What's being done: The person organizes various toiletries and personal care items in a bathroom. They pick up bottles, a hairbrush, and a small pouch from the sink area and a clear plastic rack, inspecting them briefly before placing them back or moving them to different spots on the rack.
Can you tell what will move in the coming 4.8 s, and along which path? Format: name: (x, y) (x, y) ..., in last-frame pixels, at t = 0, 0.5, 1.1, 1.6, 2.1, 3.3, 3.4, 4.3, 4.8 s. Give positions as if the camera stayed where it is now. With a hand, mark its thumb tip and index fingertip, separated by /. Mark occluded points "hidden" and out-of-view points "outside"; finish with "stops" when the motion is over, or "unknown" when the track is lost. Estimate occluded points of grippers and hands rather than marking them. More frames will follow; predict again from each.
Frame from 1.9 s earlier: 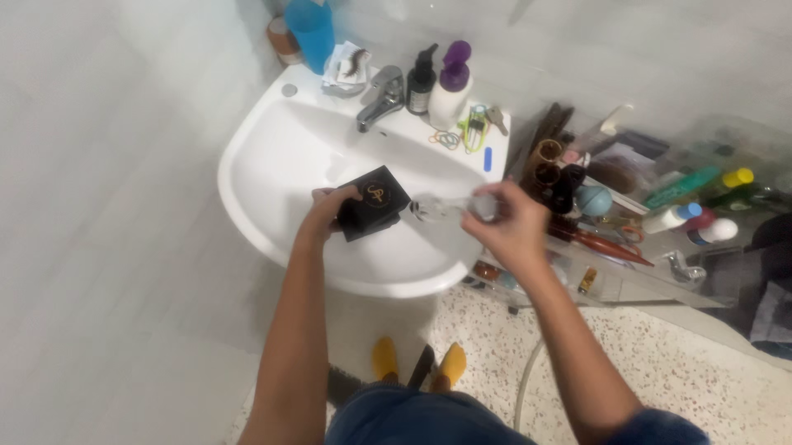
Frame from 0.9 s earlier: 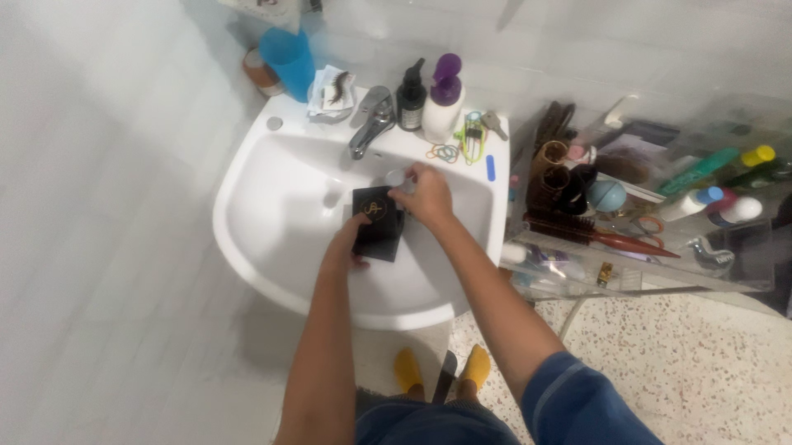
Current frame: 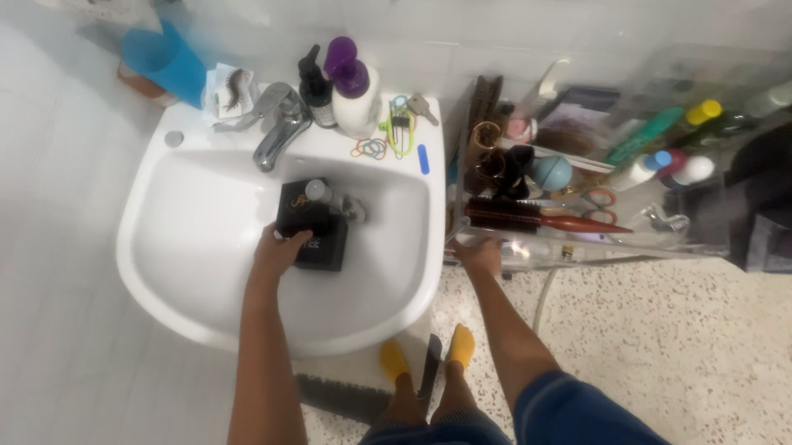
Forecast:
white pack with orange pattern: (470, 240) (507, 260) (350, 231) (361, 233) stops
small purple box: hidden hidden hidden hidden (528, 251) (428, 252) (358, 224) (299, 262) (299, 262)
frosted spray bottle: hidden hidden hidden hidden hidden hidden hidden (460, 256) (415, 247)
left hand: (309, 233)/(280, 223) (328, 258)/(283, 233) (327, 261)/(328, 231) (321, 282)/(313, 253) (524, 280)/(499, 272) (411, 263)/(397, 229) (346, 238)/(329, 222) (415, 315)/(388, 255) (390, 266)/(437, 281)
right hand: (448, 242)/(483, 242) (483, 263)/(513, 248) (342, 257)/(359, 201) (500, 254)/(531, 242) (513, 257)/(538, 256) (538, 236)/(541, 233) (550, 240)/(553, 235) (494, 253)/(493, 259) (501, 301)/(531, 255)

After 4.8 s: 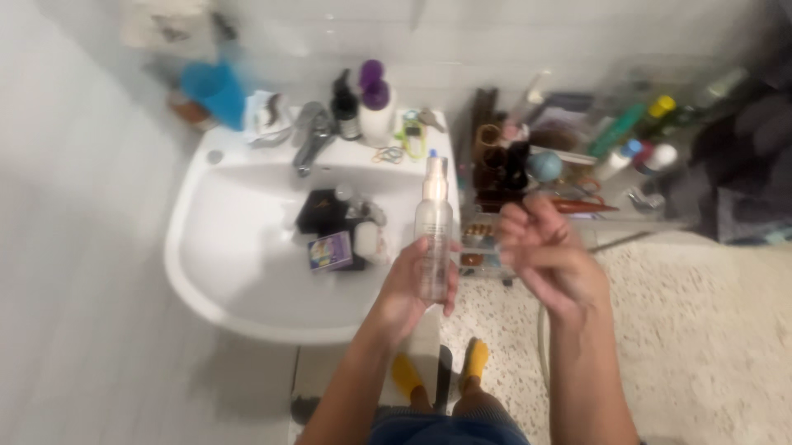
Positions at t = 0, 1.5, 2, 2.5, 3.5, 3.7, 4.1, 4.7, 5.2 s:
frosted spray bottle: (433, 232) outside outside outside hidden hidden hidden hidden hidden
left hand: (423, 238)/(458, 251) outside outside outside (498, 361)/(496, 345) (452, 314)/(445, 305) (473, 328)/(444, 294) (480, 299)/(467, 285) (517, 257)/(512, 264)
right hand: (512, 251)/(531, 214) outside outside outside (606, 366)/(559, 348) (553, 301)/(545, 298) (518, 235)/(539, 224) (534, 216)/(537, 213) (525, 261)/(531, 254)

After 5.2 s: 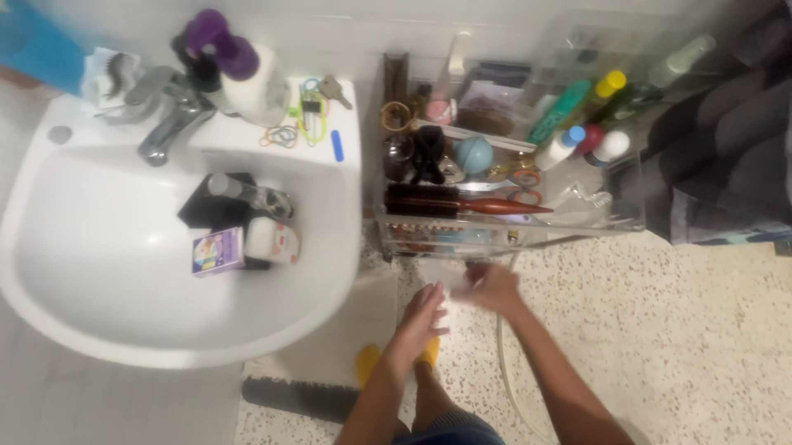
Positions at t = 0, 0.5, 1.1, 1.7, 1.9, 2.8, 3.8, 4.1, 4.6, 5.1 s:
translucent white oval piece: (445, 276) (391, 325) (414, 331) (379, 425) (278, 389) (309, 331) hidden hidden hidden hidden
wooden massage roller: (439, 236) (447, 227) (473, 249) (566, 350) (367, 302) (338, 280) (301, 275) stops
left hand: (440, 288)/(442, 290) (389, 303)/(389, 303) (428, 321)/(434, 318) (409, 433)/(414, 417) (301, 381)/(307, 363) (297, 324)/(310, 303) (352, 228)/(326, 216) (350, 227)/(339, 214) (469, 373)/(457, 353) (457, 397)/(430, 316)
right hand: (450, 294)/(462, 281) (486, 214)/(480, 202) (524, 278)/(524, 271) (654, 401)/(659, 368) (466, 329)/(463, 301) (406, 291)/(405, 282) (443, 216)/(455, 202) (438, 202)/(453, 189) (450, 216)/(473, 207) (480, 341)/(470, 290)

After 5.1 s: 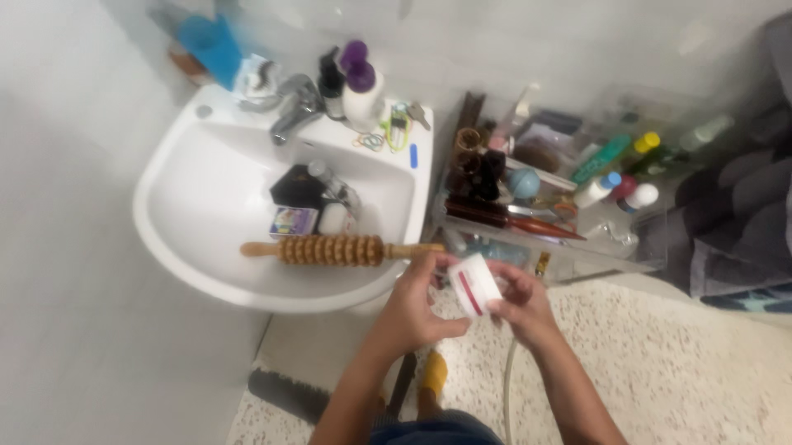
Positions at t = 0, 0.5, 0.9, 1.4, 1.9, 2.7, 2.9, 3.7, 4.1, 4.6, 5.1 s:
white round jar with red label: (473, 286) (420, 141) (429, 132) (433, 140) stops
white pack with orange pattern: hidden hidden hidden hidden hidden (472, 232) (475, 242) (489, 264) (417, 191) (387, 202) (381, 201)
gold sachet with black label: hidden hidden hidden hidden hidden hidden hidden (541, 237) (550, 241) (548, 251) (512, 279)
left hand: (468, 324)/(455, 260) (380, 297)/(336, 233) (394, 286)/(361, 238) (489, 362)/(477, 319) (457, 310)/(440, 287) (451, 310)/(440, 291) (446, 298)/(441, 271) (480, 285)/(472, 245) (421, 211)/(406, 176) (384, 213)/(374, 188) (379, 214)/(368, 201)
right hand: (488, 301)/(482, 265) (413, 166)/(441, 138) (426, 163)/(437, 106) (472, 276)/(480, 262) (461, 209)/(471, 199) (471, 241)/(481, 232) (474, 252)/(483, 233) (583, 257)/(584, 250) (602, 252)/(611, 245) (594, 261)/(605, 238) (549, 280)/(549, 270)

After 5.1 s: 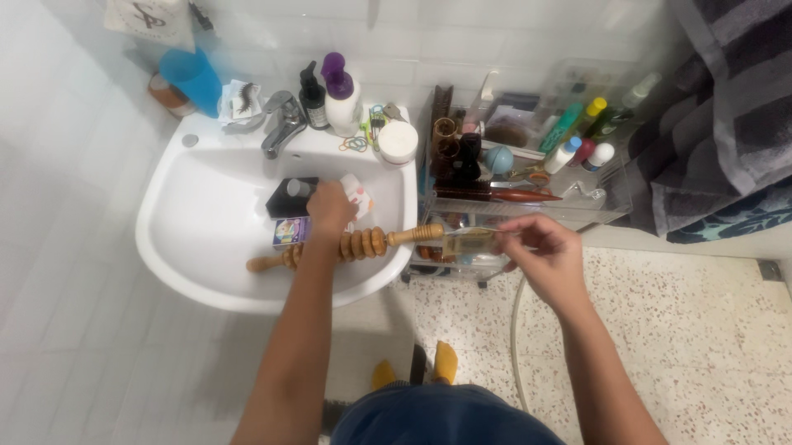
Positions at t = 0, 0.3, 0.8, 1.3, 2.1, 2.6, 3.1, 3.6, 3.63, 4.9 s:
gold sachet with black label: (473, 242) (459, 225) (445, 229) (441, 234) (435, 219) (417, 230) (532, 85) (551, 126) (544, 127) (539, 145)
left hand: (354, 208)/(343, 197) (425, 258)/(396, 195) (465, 235)/(431, 209) (455, 233)/(418, 224) (438, 226)/(411, 205) (444, 243)/(395, 219) (421, 249)/(362, 197) (406, 238)/(362, 199) (407, 239)/(365, 200) (539, 125)/(532, 127)
right hand: (504, 238)/(502, 229) (495, 233)/(497, 228) (474, 237)/(473, 232) (473, 246)/(474, 237) (457, 226)/(451, 224) (426, 234)/(432, 214) (562, 70)/(565, 63) (588, 107)/(586, 108) (582, 109)/(581, 109) (567, 138)/(566, 132)

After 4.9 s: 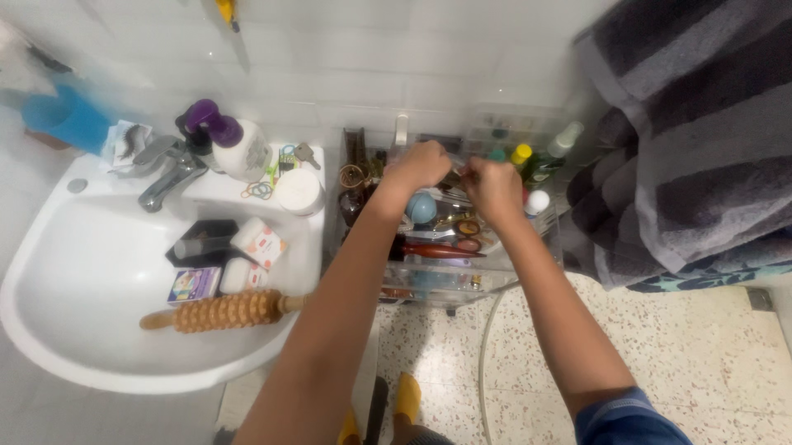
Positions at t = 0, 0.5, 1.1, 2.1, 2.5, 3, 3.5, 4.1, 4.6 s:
gold sachet with black label: (455, 177) (443, 171) hidden (407, 194) stops
black gift box with cream ribbon: hidden hidden hidden hidden hidden (401, 277) (336, 347) (216, 241) (216, 241)
small white and purple tube: (455, 262) (458, 238) (461, 208) (393, 252) (391, 256) hidden hidden hidden (405, 235)
left hand: (443, 159)/(442, 160) (431, 174)/(445, 155) (406, 179)/(415, 171) (394, 266)/(391, 260) (391, 261)/(391, 254) (370, 275)/(374, 263) (273, 376)/(265, 333) (161, 273)/(123, 263) (381, 294)/(386, 289)
right hand: (467, 176)/(466, 170) (452, 176)/(442, 158) (439, 212)/(444, 202) (406, 263)/(426, 249) (392, 240)/(416, 228) (366, 304)/(410, 279) (414, 371)/(400, 346) (324, 350)/(318, 345) (404, 253)/(416, 253)

